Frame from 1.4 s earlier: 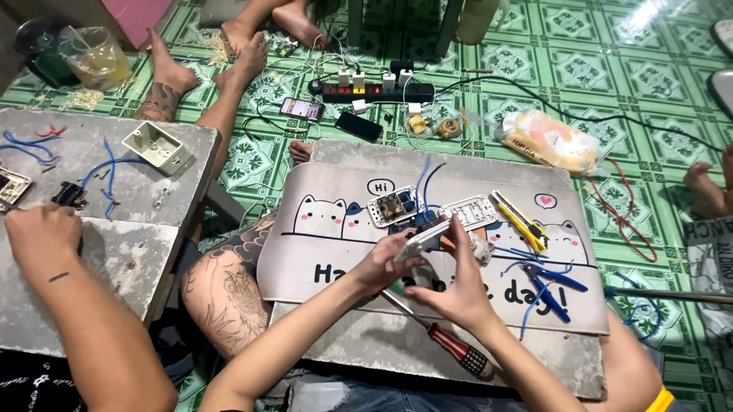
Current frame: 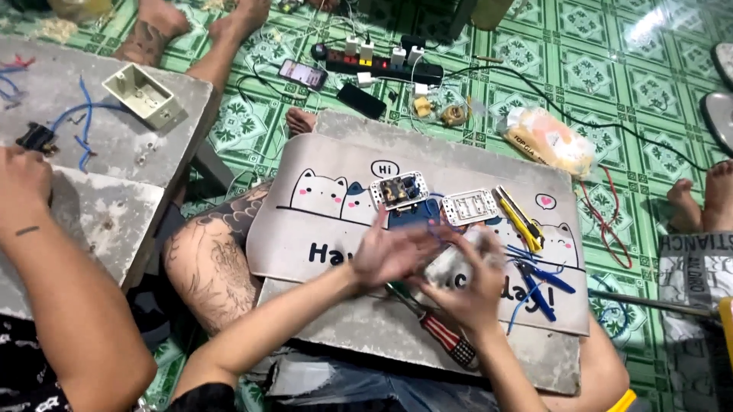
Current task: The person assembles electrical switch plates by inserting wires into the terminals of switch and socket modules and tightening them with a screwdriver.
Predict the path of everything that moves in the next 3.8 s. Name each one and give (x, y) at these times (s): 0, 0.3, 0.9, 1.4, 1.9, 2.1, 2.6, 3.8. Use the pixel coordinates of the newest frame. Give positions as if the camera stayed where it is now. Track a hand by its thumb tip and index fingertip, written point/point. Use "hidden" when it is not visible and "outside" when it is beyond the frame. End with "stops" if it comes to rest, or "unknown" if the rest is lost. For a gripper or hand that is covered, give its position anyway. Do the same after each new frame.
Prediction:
white switch plate with black module and blue wires: (450, 260) (456, 266) (482, 283) (476, 286) (466, 282) (464, 287) (464, 286) (457, 288)
left hand: (383, 208)/(443, 225) (402, 223)/(449, 251) (430, 255)/(462, 263) (463, 295)/(470, 292) (453, 289)/(457, 290) (452, 293)/(452, 293) (452, 292)/(456, 291) (443, 301)/(443, 296)
right hand: (419, 283)/(458, 239) (425, 290)/(459, 242) (450, 303)/(490, 258) (496, 312)/(455, 253) (473, 317)/(451, 253) (463, 321)/(451, 254) (459, 319)/(447, 254) (451, 317)/(442, 261)

